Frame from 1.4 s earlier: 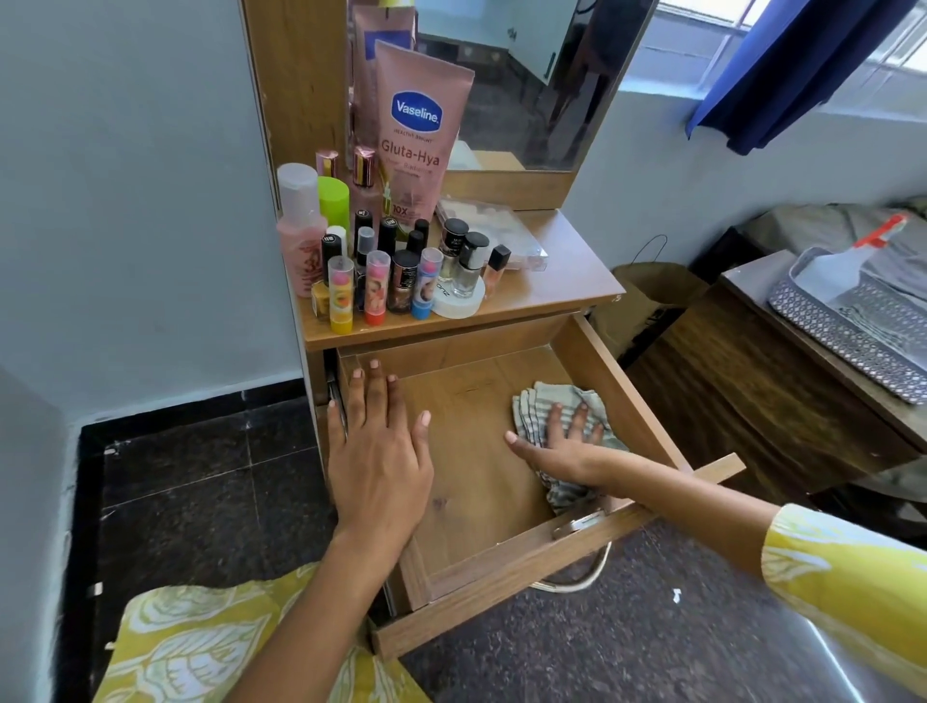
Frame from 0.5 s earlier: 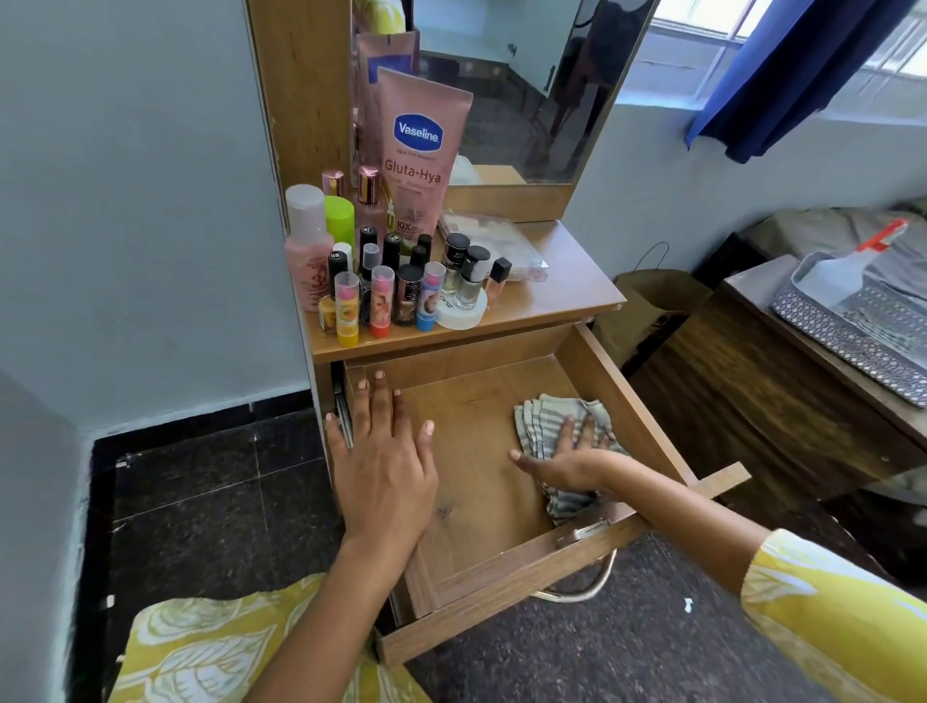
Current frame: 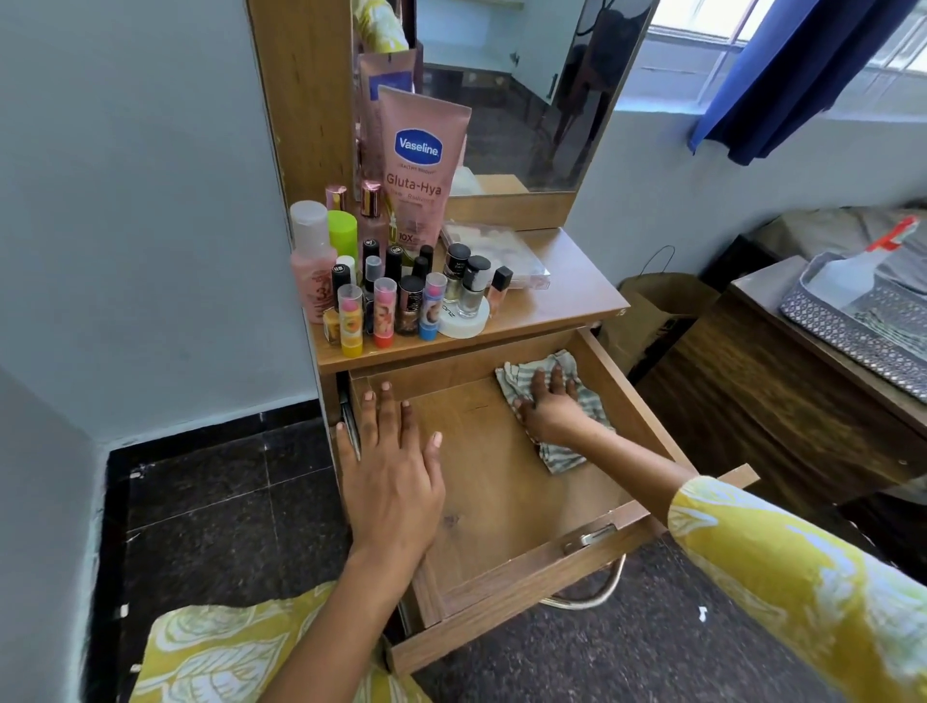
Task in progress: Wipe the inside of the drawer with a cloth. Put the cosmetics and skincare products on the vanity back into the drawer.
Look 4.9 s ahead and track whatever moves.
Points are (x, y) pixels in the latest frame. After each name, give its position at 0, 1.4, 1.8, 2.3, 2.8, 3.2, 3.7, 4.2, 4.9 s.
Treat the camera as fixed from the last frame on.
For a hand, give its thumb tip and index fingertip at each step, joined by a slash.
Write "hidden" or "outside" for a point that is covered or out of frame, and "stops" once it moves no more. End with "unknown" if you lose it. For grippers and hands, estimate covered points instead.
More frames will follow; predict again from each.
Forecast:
striped cloth: (550, 403) (564, 271) (584, 251) (577, 260) stops
yellow lip balm tube: (350, 320) (350, 320) (350, 320) (350, 320) (350, 320) (353, 332) (414, 417) (387, 397) (386, 401)
left hand: (433, 431)/(405, 406) (553, 369)/(541, 309) (548, 372)/(541, 313) (503, 413)/(502, 392) (355, 332)/(325, 263) (356, 327)/(346, 301) (345, 366)/(336, 322) (331, 380)/(340, 355) (349, 379)/(357, 352)
right hand: (516, 398)/(540, 369) (568, 251)/(569, 243) (540, 238)/(541, 258) (534, 331)/(532, 347) (417, 375)/(409, 370) (368, 362)/(385, 329) (406, 417)/(413, 407) (388, 407)/(380, 389) (392, 414)/(384, 396)

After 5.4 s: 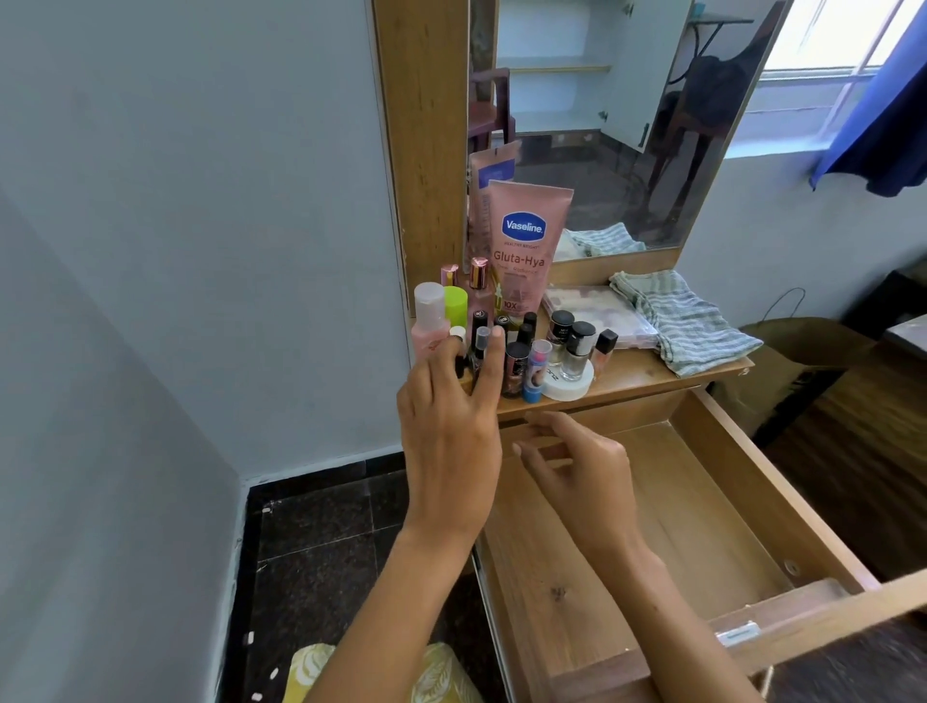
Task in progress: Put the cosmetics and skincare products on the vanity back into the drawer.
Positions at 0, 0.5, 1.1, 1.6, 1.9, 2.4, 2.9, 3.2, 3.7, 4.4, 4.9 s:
red-pink lip balm tube: (495, 362) (526, 419) (520, 462) (504, 462) stops
blue lip balm tube: (536, 370) (536, 370) (536, 370) (536, 370) (546, 384) (563, 411) (548, 447) (520, 458) stops
blue nail polish with grey cap: (479, 351) (479, 351) (479, 351) (479, 351) (479, 351) (479, 351) (479, 351) (479, 351) (479, 351) (497, 366) (546, 423)
left hand: (480, 398)/(484, 335) (528, 418)/(522, 399) (456, 443)/(466, 397) (474, 430)/(486, 386) (524, 385)/(537, 323) (554, 410)/(556, 384) (506, 504)/(499, 466) (501, 499)/(495, 460) (491, 452)/(494, 412) (495, 372)/(485, 351) (545, 433)/(530, 386)
right hand: (515, 446)/(521, 420) (512, 430)/(516, 404) (521, 473)/(512, 457) (515, 471)/(512, 449) (536, 444)/(537, 431) (548, 416)/(553, 405) (540, 463)/(546, 441) (524, 471)/(520, 450) (537, 476)/(526, 447) (563, 442)/(554, 422) (534, 443)/(543, 424)

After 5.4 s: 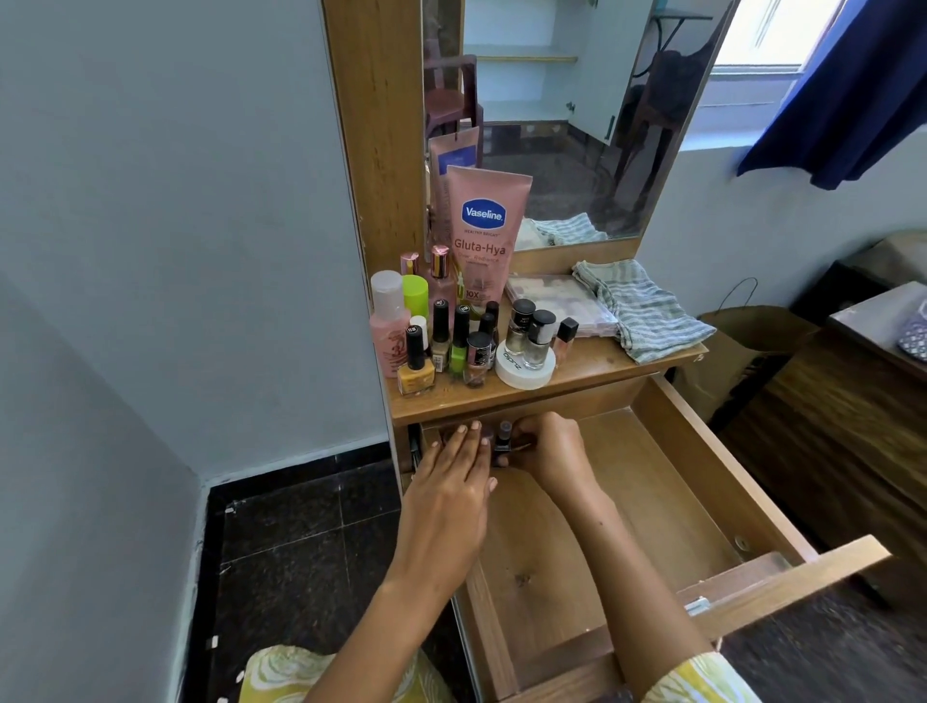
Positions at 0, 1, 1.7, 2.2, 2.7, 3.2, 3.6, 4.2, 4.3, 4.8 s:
peach nail polish with black cap: (563, 339) (563, 339) (527, 441) (515, 443) stops
mustard yellow nail polish: (416, 367) (416, 367) (416, 367) (416, 367) (416, 367) (418, 366) (488, 439) (469, 487) (467, 489) (461, 473)
left hand: (489, 486)/(485, 446) (509, 478)/(502, 447) (496, 490)/(485, 452) (499, 487)/(490, 452) (423, 387)/(387, 342) (426, 389)/(404, 373) (484, 463)/(473, 434) (425, 446)/(434, 421) (423, 444)/(433, 418) (441, 405)/(446, 376)
right hand: (502, 463)/(507, 441) (573, 360)/(577, 304) (529, 461)/(526, 435) (526, 461)/(514, 437) (518, 457)/(511, 450) (489, 449)/(486, 438) (476, 443)/(475, 417) (464, 492)/(457, 468) (476, 508)/(460, 478) (479, 495)/(457, 468)

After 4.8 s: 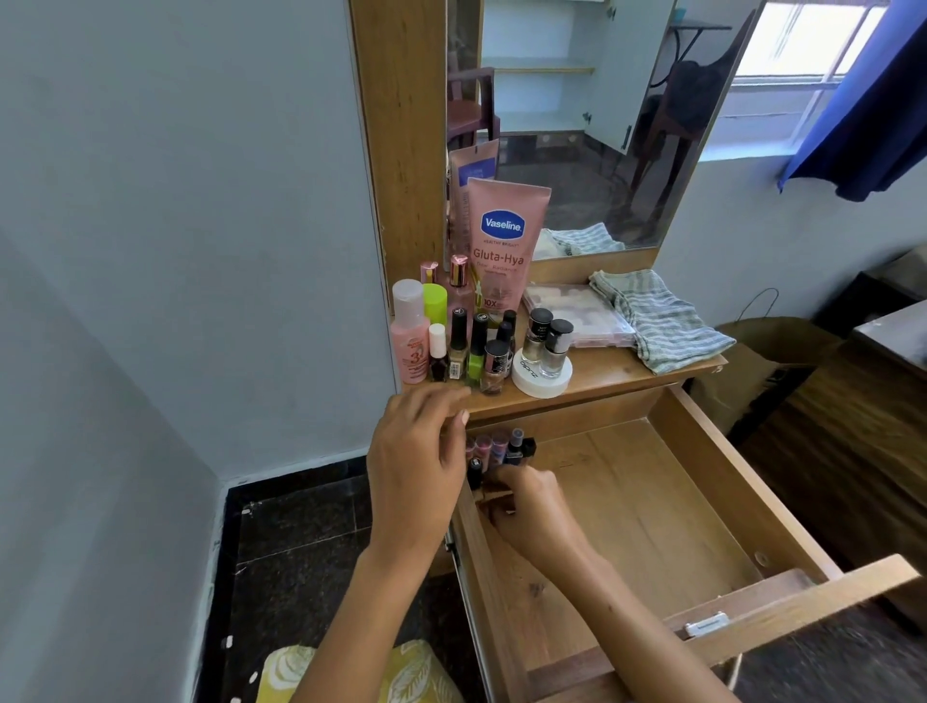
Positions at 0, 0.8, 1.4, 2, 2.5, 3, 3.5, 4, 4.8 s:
glitter nail polish with wide black cap: (494, 367) (521, 420) (506, 478) (494, 485) stops
green nail polish with black cap: (477, 351) (477, 351) (477, 351) hidden hidden (545, 457) (521, 474) (514, 481) (515, 479)
left hand: (460, 412)/(464, 384) (537, 427)/(526, 397) (463, 411)/(467, 386) (477, 369)/(493, 314) (493, 386)/(501, 373) (505, 406)/(503, 391) (472, 425)/(476, 408) (462, 419)/(466, 407) (446, 378)/(472, 300)
right hand: (494, 502)/(473, 475) (511, 441)/(524, 408) (510, 493)/(495, 475) (527, 462)/(520, 463) (494, 440)/(514, 403) (534, 450)/(553, 472) (531, 483)/(523, 489) (533, 493)/(530, 501) (536, 450)/(531, 453)

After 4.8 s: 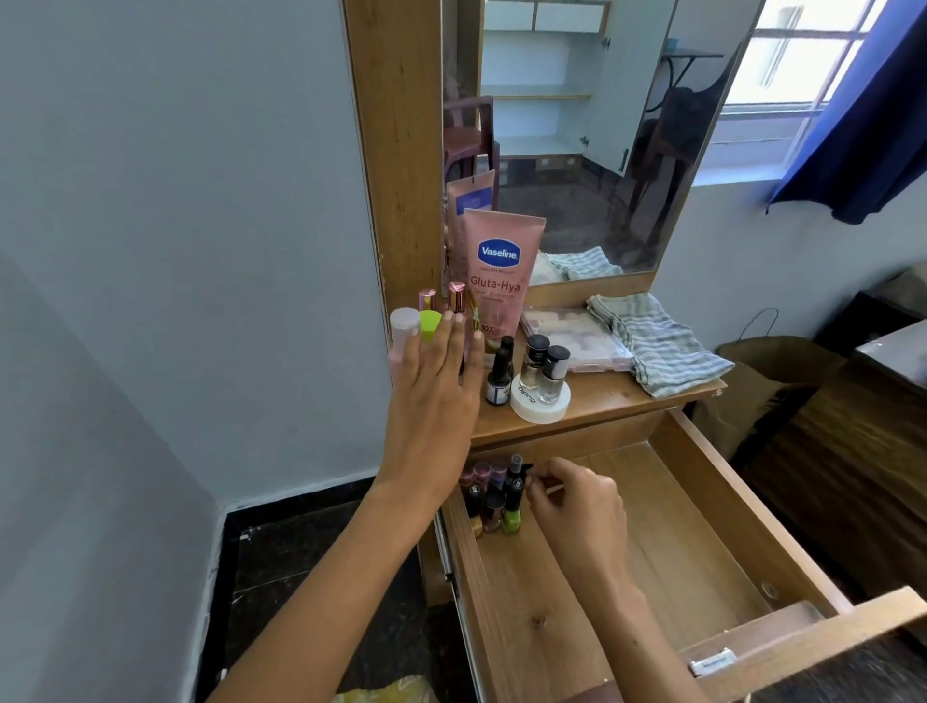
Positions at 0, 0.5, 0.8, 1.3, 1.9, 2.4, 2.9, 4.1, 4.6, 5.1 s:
beige nail polish with black cap: hidden hidden (555, 458) (544, 506) (535, 502) stops
black nail polish with white cap: (437, 378) (437, 378) (437, 378) (437, 378) (437, 378) (439, 374) (468, 391) (495, 536) stops
left hand: (443, 404)/(468, 327) (495, 435)/(506, 406) (545, 484)/(547, 428) (455, 463)/(453, 434) (449, 462)/(449, 433) (437, 414)/(424, 356) (465, 402)/(459, 381) (509, 534)/(506, 511) (503, 523)/(496, 508) (509, 521)/(500, 495)
right hand: (534, 476)/(529, 479) (496, 466)/(514, 435) (536, 456)/(544, 464) (542, 496)/(544, 491) (535, 491)/(534, 494) (552, 471)/(544, 467) (559, 455)/(553, 446) (585, 456)/(572, 451) (565, 461)/(555, 459) (564, 464)/(552, 459)

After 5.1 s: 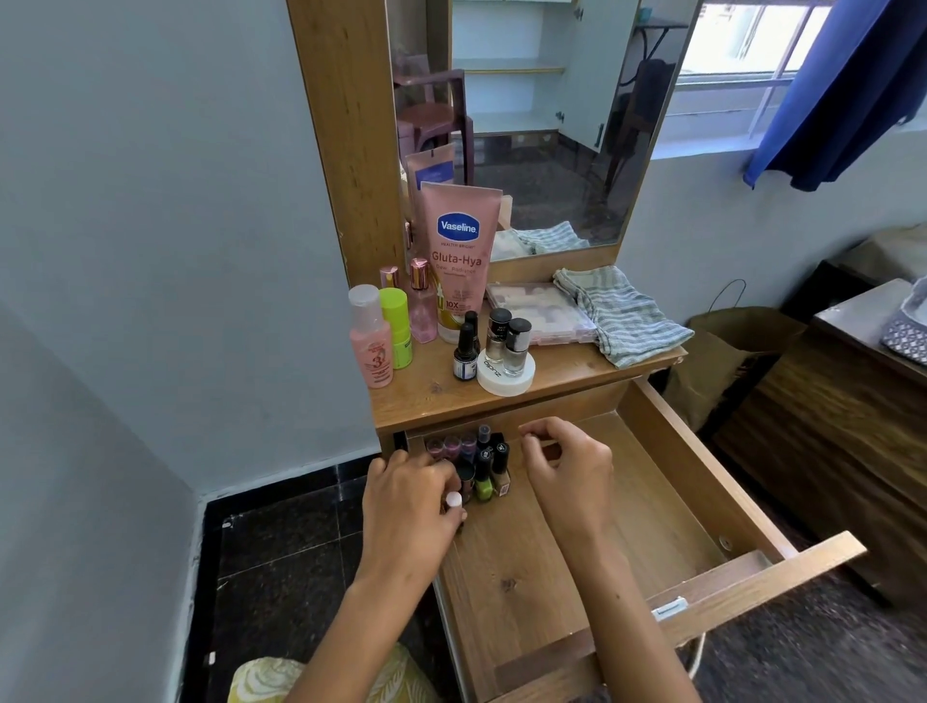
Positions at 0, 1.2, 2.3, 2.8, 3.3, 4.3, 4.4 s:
dark bottle with white label: (465, 355) (494, 439) (471, 507) stops
clear bottle with silver and black cap: (516, 346) (516, 346) (516, 346) (515, 353) (525, 421) (494, 504) (494, 504)
left hand: (476, 491)/(467, 467) (502, 437)/(497, 413) (467, 372)/(459, 341) (506, 363)/(505, 326) (532, 423)/(526, 390) (463, 366)/(467, 342) (468, 352)/(471, 319)
right hand: (529, 434)/(517, 430) (487, 445)/(494, 436) (491, 475)/(492, 483) (505, 428)/(512, 454) (512, 430)/(524, 413) (528, 518)/(518, 501) (543, 501)/(529, 487)

